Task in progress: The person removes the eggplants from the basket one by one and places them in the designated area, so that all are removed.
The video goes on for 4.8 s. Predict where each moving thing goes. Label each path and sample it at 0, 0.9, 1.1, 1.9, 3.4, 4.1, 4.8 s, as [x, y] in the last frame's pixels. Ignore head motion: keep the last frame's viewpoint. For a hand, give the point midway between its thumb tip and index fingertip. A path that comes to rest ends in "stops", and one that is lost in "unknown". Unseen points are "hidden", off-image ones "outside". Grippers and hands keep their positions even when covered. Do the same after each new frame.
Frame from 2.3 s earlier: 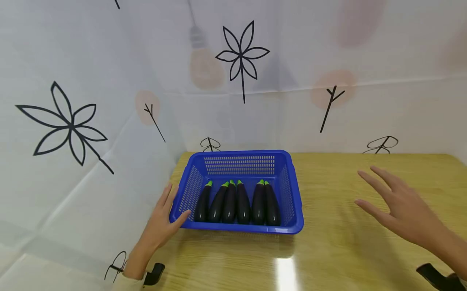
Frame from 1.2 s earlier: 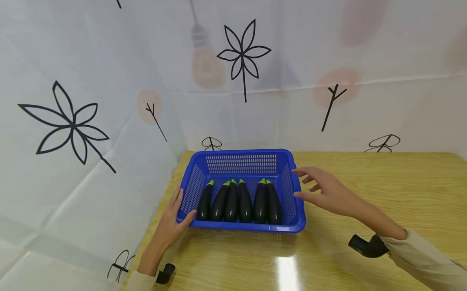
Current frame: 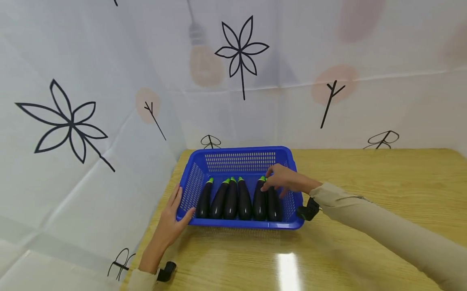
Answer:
dark purple eggplant: [274, 202] [269, 201] [268, 199] [274, 191] [301, 179] [309, 177] [311, 177]
right hand: [271, 184] [269, 187] [269, 185] [275, 177] [302, 163] [311, 161] [313, 163]

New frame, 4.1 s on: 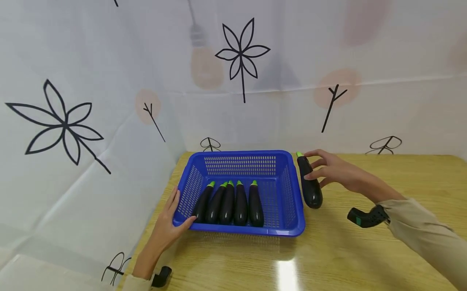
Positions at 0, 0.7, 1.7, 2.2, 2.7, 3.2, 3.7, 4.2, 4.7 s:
right hand: [312, 167] [314, 168] [313, 171] [312, 173] [311, 175] [310, 175] [309, 176] [311, 172] [313, 166]

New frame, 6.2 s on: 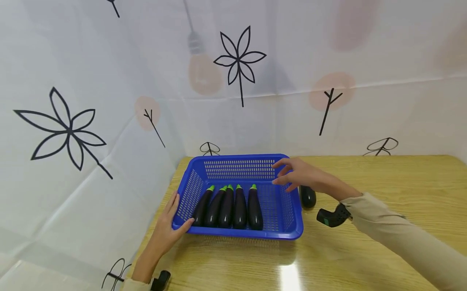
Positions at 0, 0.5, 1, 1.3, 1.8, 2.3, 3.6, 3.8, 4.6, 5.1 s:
dark purple eggplant: [255, 209] [255, 209] [255, 209] [255, 209] [255, 209] [253, 207] [264, 190] [268, 188] [290, 185] [300, 186]
right hand: [280, 176] [272, 182] [265, 189] [261, 195] [256, 206] [256, 203] [268, 180] [273, 178] [295, 175] [305, 175]

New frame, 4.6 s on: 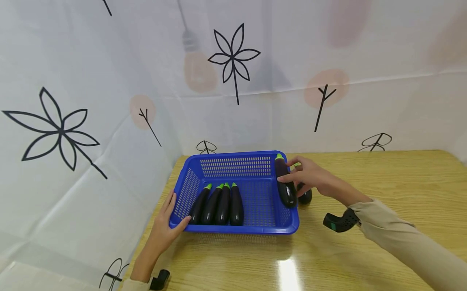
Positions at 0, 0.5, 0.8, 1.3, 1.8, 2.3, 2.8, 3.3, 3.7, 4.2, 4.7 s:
dark purple eggplant: [285, 183] [295, 183] [300, 182] [306, 180] [311, 179] [314, 180] [316, 182] [317, 183] stops
right hand: [290, 173] [300, 172] [305, 171] [312, 169] [317, 169] [320, 170] [322, 172] [324, 175] stops

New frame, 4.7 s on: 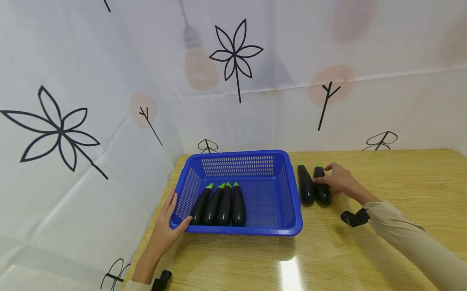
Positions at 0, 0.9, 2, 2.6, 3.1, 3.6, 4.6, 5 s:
right hand: [327, 175] [316, 164] [284, 170] [268, 177] [259, 183] [253, 187] [243, 197] [241, 203]

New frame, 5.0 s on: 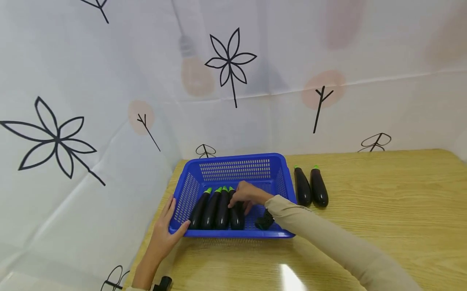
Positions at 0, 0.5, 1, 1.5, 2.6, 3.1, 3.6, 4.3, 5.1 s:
dark purple eggplant: [236, 210] [236, 207] [239, 203] [246, 199] [265, 193] [275, 191] [283, 191] [297, 188] [314, 184]
right hand: [239, 206] [241, 199] [243, 191] [249, 187] [267, 179] [279, 177] [287, 177] [301, 174] [320, 170]

